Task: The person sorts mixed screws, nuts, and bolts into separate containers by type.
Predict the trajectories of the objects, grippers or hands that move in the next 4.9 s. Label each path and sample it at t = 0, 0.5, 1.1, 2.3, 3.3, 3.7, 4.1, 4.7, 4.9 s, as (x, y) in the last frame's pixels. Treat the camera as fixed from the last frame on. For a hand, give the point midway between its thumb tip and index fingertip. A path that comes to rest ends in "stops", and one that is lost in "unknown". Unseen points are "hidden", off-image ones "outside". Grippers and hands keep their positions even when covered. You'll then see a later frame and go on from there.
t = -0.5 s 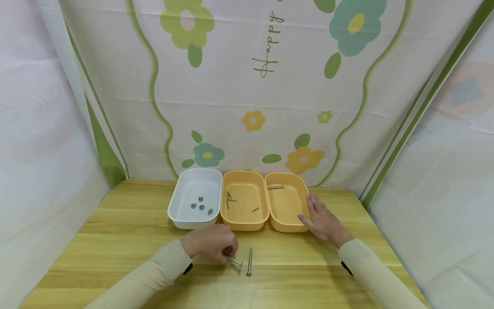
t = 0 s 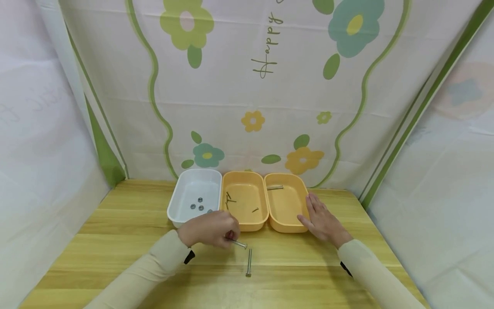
long silver hex bolt: (239, 244) (243, 224) (265, 212) (272, 194) stops
left hand: (230, 245) (235, 226) (258, 214) (286, 209) (264, 220) (258, 240) (253, 254) (250, 261) (247, 263)

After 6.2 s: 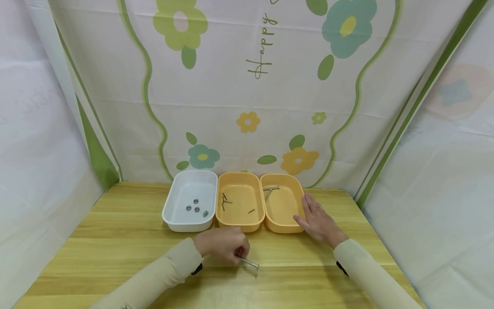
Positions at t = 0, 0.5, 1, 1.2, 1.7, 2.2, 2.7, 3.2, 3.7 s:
long silver hex bolt: (249, 262) (254, 244) (259, 221) (264, 214) (276, 203) (287, 206) (274, 201) stops
left hand: (240, 264) (243, 245) (250, 222) (254, 215) (266, 206) (278, 209) (278, 202) (261, 198) (230, 207)

